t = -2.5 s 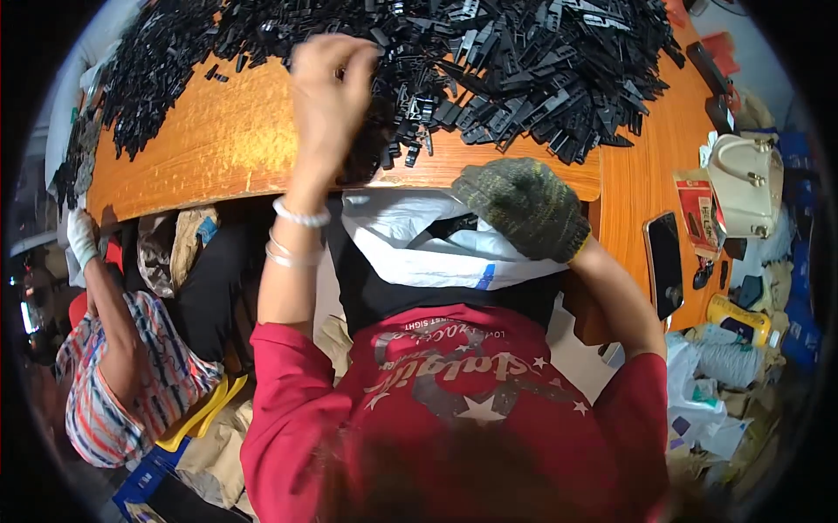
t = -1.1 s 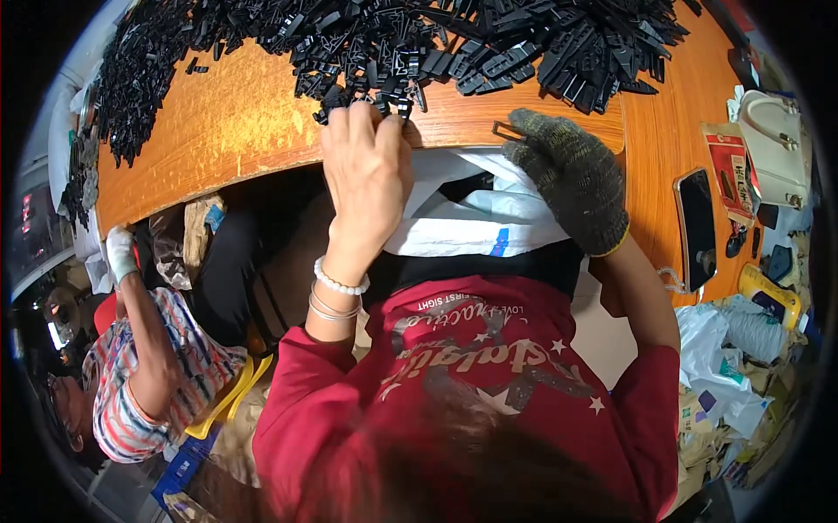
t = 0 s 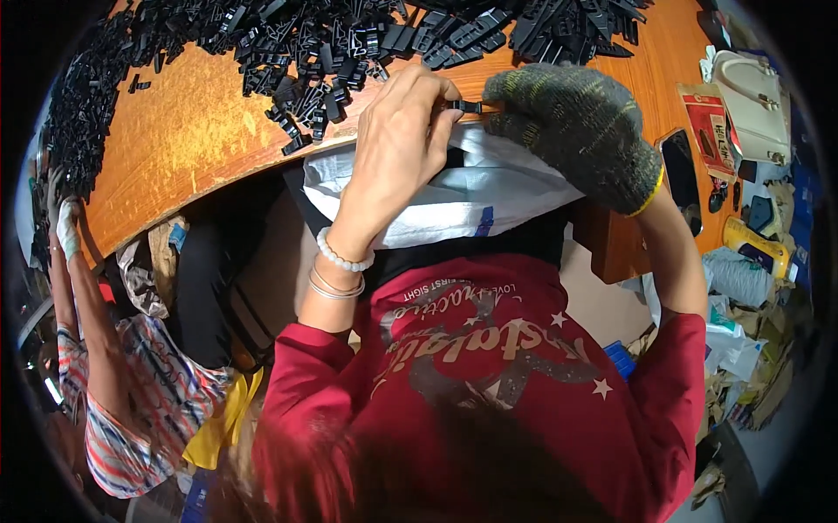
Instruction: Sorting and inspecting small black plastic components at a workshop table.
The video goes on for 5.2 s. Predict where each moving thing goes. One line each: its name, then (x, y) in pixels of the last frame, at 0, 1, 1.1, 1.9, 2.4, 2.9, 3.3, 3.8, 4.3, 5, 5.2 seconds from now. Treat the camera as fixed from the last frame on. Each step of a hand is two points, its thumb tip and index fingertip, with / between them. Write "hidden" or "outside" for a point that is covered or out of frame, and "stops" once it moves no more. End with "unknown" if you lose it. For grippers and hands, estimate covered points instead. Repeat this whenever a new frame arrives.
black plastic lever with wire loop: (504, 110) (522, 123) (529, 128) (503, 158) hidden hidden hidden hidden hidden hidden hidden
small black plastic clip: (463, 106) (460, 121) (467, 121) (469, 156) hidden hidden hidden hidden hidden hidden hidden
black plastic lever with wire loop: hidden hidden hidden hidden hidden hidden hidden hidden hidden (481, 120) (501, 106)
left hand: (451, 116)/(445, 102) (444, 122)/(447, 100) (445, 121)/(461, 112) (452, 145)/(464, 183) (359, 243)/(435, 216) (686, 384)/(691, 376) (704, 343)/(703, 343) (662, 407)/(657, 410) (487, 49)/(483, 28) (430, 128)/(419, 114) (335, 123)/(316, 121)
right hand: (507, 123)/(499, 92) (531, 146)/(516, 98) (530, 149)/(517, 106) (508, 170)/(493, 138) (543, 148)/(532, 123) (495, 179)/(484, 158) (503, 164)/(493, 144) (517, 171)/(507, 154) (543, 135)/(527, 124) (495, 128)/(482, 106) (495, 124)/(488, 96)

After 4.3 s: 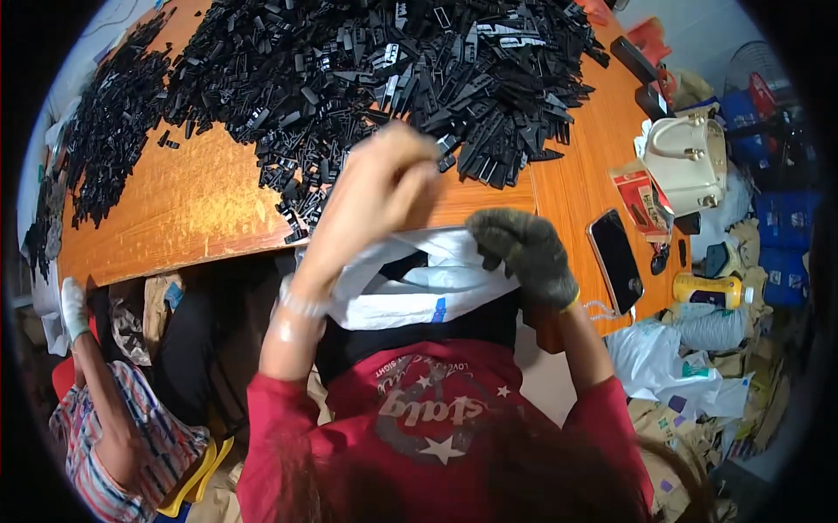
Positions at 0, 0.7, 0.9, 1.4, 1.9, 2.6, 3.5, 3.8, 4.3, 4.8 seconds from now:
black plastic lever with wire loop: hidden (435, 225) (450, 213) (391, 236) (443, 211) (427, 218) (459, 247) (451, 249) hidden hidden
small black plastic clip: hidden hidden hidden hidden (386, 220) (403, 218) (414, 248) hidden hidden hidden
left hand: (435, 171)/(434, 153) (394, 232)/(386, 221) (323, 223)/(309, 220) (332, 219)/(317, 216) (371, 233)/(374, 218) (399, 227)/(406, 198) (397, 247)/(423, 235) (425, 245)/(428, 253) (446, 157)/(433, 156) (440, 173)/(440, 168)
right hand: (483, 235)/(472, 227) (445, 232)/(436, 214) (445, 229)/(441, 206) (401, 254)/(384, 230) (435, 227)/(432, 200) (429, 233)/(430, 212) (463, 259)/(448, 228) (457, 264)/(441, 237) (459, 255)/(455, 231) (473, 228)/(477, 198)

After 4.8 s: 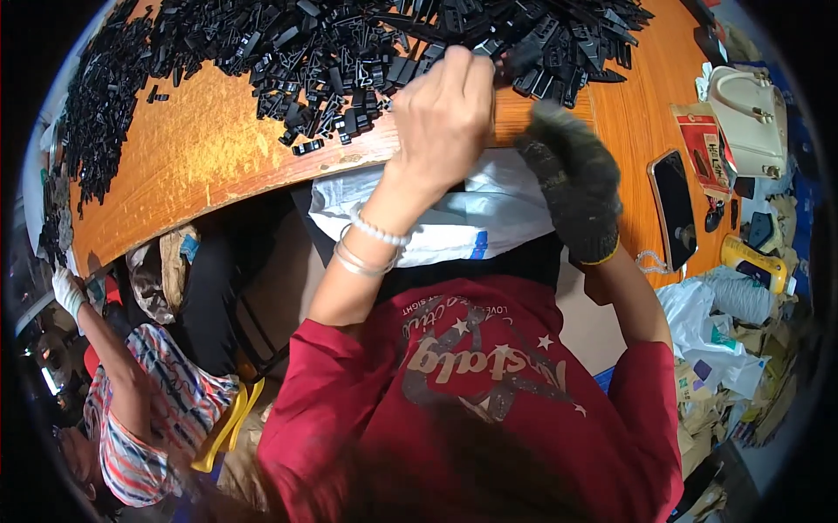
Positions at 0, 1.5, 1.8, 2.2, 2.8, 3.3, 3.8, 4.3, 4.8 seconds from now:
black plastic lever with wire loop: (519, 60) hidden (467, 138) (503, 161) hidden hidden hidden hidden hidden
small black plastic clip: hidden hidden (446, 135) (443, 164) hidden hidden hidden hidden hidden
black plastic lever with wire loop: hidden hidden hidden hidden hidden (475, 66) (481, 105) (479, 129) (479, 140)
left hand: (484, 87)/(484, 80) (439, 147)/(439, 135) (445, 142)/(441, 130) (437, 166)/(447, 148) (467, 134)/(450, 116) (466, 103)/(456, 114) (384, 114)/(366, 111) (434, 140)/(425, 126) (421, 158)/(427, 134)
right hand: (523, 153)/(527, 118) (471, 165)/(458, 129) (474, 146)/(458, 111) (500, 180)/(486, 143) (498, 229)/(488, 181) (512, 156)/(499, 130) (479, 134)/(466, 109) (492, 149)/(474, 117) (467, 155)/(437, 123)

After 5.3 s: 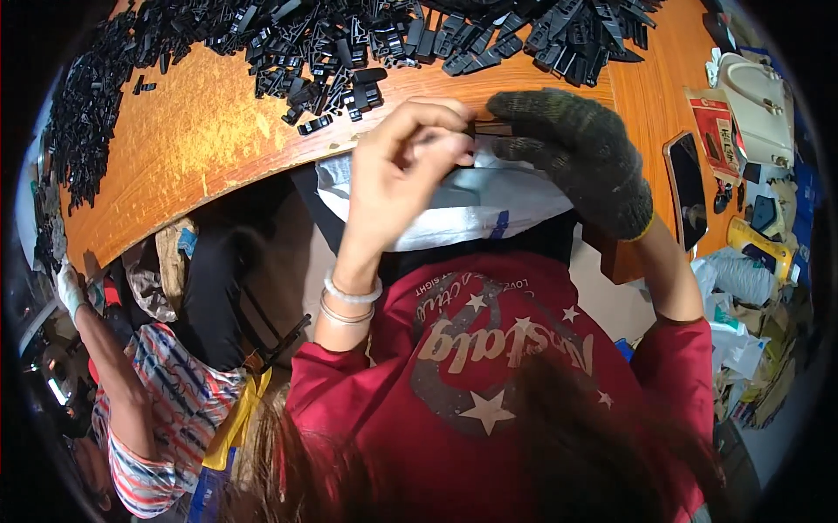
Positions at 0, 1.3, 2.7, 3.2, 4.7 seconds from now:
black plastic lever with wire loop: hidden (510, 110) (483, 99) hidden hidden
left hand: (458, 136)/(454, 116) (443, 111)/(431, 93) (445, 110)/(444, 91) (447, 114)/(448, 99) (463, 76)/(451, 74)
right hand: (511, 144)/(498, 104) (515, 118)/(502, 97) (497, 111)/(471, 78) (472, 116)/(460, 84) (521, 148)/(504, 125)

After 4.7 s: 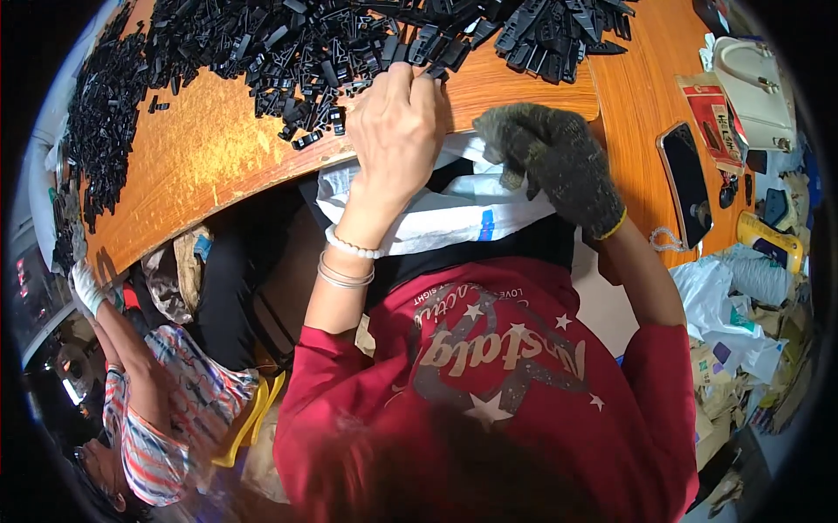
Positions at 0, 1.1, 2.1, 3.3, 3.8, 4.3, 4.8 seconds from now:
black plastic lever with wire loop: (436, 71) (479, 102) (480, 116) hidden hidden hidden hidden
black plastic lever with wire loop: hidden hidden hidden (490, 82) (473, 85) (471, 105) (470, 115)
small black plastic clip: hidden hidden hidden hidden (423, 104) (440, 107) hidden
left hand: (439, 86)/(427, 85) (435, 115)/(429, 105) (444, 130)/(433, 114) (465, 123)/(460, 114) (419, 111)/(409, 104) (435, 107)/(424, 101) (424, 124)/(417, 115)
right hand: (502, 150)/(485, 129) (493, 117)/(479, 94) (487, 136)/(474, 99) (488, 123)/(458, 99) (473, 123)/(461, 93) (476, 120)/(460, 89) (444, 125)/(436, 93)

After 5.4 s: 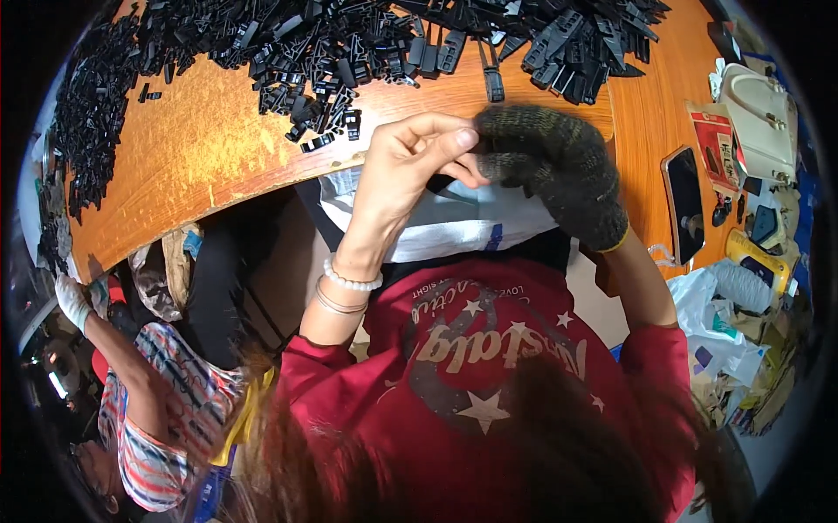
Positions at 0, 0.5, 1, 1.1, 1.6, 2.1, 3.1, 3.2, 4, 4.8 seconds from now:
black plastic lever with wire loop: (494, 82) (494, 82) (495, 107) (500, 97) (506, 95) (494, 103) (458, 128) (460, 129) (509, 150) (497, 190)
small black plastic clip: (352, 124) (352, 124) (352, 124) (352, 124) (353, 122) (410, 131) (434, 131) (427, 132) (438, 155) (461, 196)
left hand: (465, 134)/(476, 134) (514, 94)/(473, 101) (476, 147)/(469, 155) (392, 117)/(381, 126) (345, 129)/(349, 100) (387, 130)/(393, 114) (436, 139)/(430, 127) (432, 140)/(428, 129) (419, 145)/(448, 136) (455, 63)/(436, 64)
right hand: (501, 164)/(481, 127) (500, 214)/(485, 163) (508, 136)/(489, 101) (509, 126)/(489, 101) (516, 121)/(497, 100) (509, 126)/(491, 109) (470, 145)/(452, 112) (466, 148)/(450, 114) (518, 166)/(496, 126) (502, 213)/(489, 181)

